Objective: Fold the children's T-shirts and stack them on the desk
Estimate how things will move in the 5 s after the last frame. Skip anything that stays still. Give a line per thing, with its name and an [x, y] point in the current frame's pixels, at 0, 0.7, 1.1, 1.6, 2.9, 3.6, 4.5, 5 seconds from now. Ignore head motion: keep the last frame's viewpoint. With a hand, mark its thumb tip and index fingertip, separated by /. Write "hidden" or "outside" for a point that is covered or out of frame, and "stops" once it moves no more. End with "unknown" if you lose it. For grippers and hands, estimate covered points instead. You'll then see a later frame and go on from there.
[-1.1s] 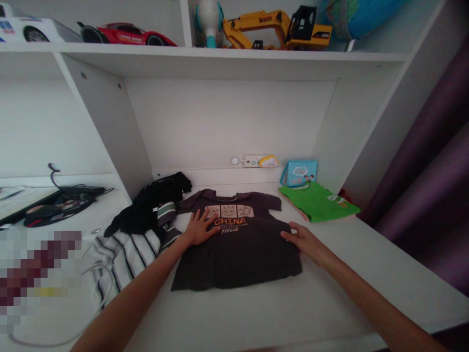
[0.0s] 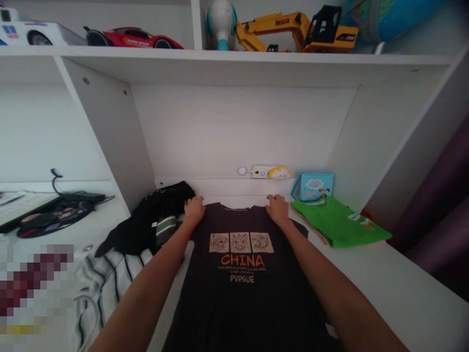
dark gray CHINA print T-shirt: [243, 277] [255, 280] [256, 282] [256, 280] [252, 283] [246, 281] [251, 310] [250, 293]
left hand: [207, 206]/[207, 202] [204, 231]/[202, 216] [195, 214]/[191, 217] [200, 233]/[196, 234] [216, 242]/[209, 223] [228, 293]/[224, 257] outside [207, 221]/[207, 219]
right hand: [268, 204]/[267, 199] [253, 231]/[256, 219] [252, 240]/[251, 227] unknown

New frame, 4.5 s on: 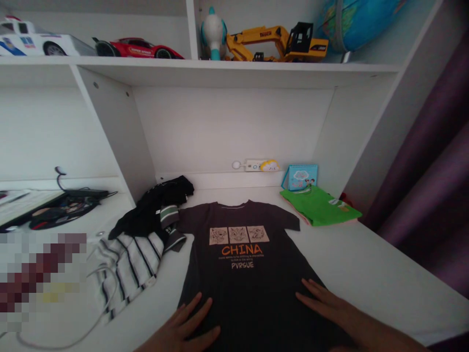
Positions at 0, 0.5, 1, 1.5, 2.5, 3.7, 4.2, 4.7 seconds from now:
dark gray CHINA print T-shirt: [243, 269] [244, 265] [250, 259] [289, 238] [256, 206] [249, 254] [246, 254] [244, 250]
left hand: outside/[216, 329] [205, 208]/[205, 207] [239, 224]/[248, 225] [254, 214]/[254, 212] [180, 107]/[187, 121] [228, 214]/[223, 205] unknown
right hand: [328, 344]/[303, 292] [275, 206]/[274, 203] [235, 213]/[234, 211] [300, 162]/[288, 162] [337, 111]/[332, 109] unknown

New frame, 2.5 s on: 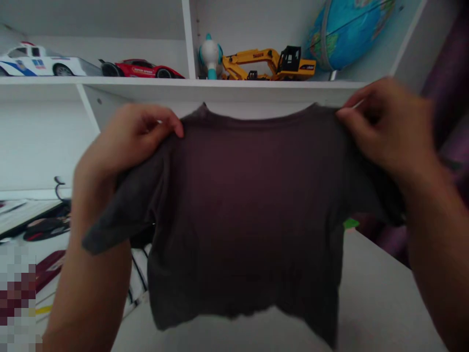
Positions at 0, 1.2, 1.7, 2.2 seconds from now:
dark gray CHINA print T-shirt: [249, 220] [247, 266] [244, 265] [242, 261]
left hand: [177, 129]/[183, 139] [225, 225]/[221, 215] unknown

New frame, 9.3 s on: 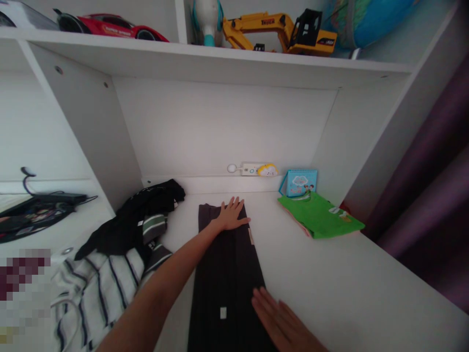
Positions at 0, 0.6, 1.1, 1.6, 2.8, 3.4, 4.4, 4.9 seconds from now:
dark gray CHINA print T-shirt: [229, 269] [229, 291] [229, 296] [236, 332] [231, 275] [228, 272] [242, 249] [244, 244]
left hand: [250, 220]/[244, 204] outside outside [196, 348]/[202, 343] [227, 270]/[223, 240] [205, 240]/[203, 237] [216, 224]/[215, 219] [218, 215]/[216, 215]

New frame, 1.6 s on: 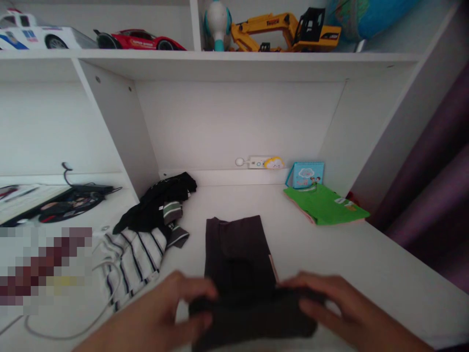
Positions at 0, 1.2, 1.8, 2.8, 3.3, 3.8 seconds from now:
dark gray CHINA print T-shirt: [243, 279] [239, 251] [237, 249] [249, 233] [251, 229] [247, 228]
left hand: [214, 284]/[218, 285] [236, 246]/[232, 223] [216, 223]/[214, 221] [226, 210]/[225, 206] [228, 203]/[226, 203] [250, 240]/[246, 219]
right hand: [288, 273]/[278, 272] [235, 240]/[235, 223] [218, 238]/[226, 228] [262, 210]/[259, 209] [267, 205]/[266, 204] [249, 229]/[248, 216]

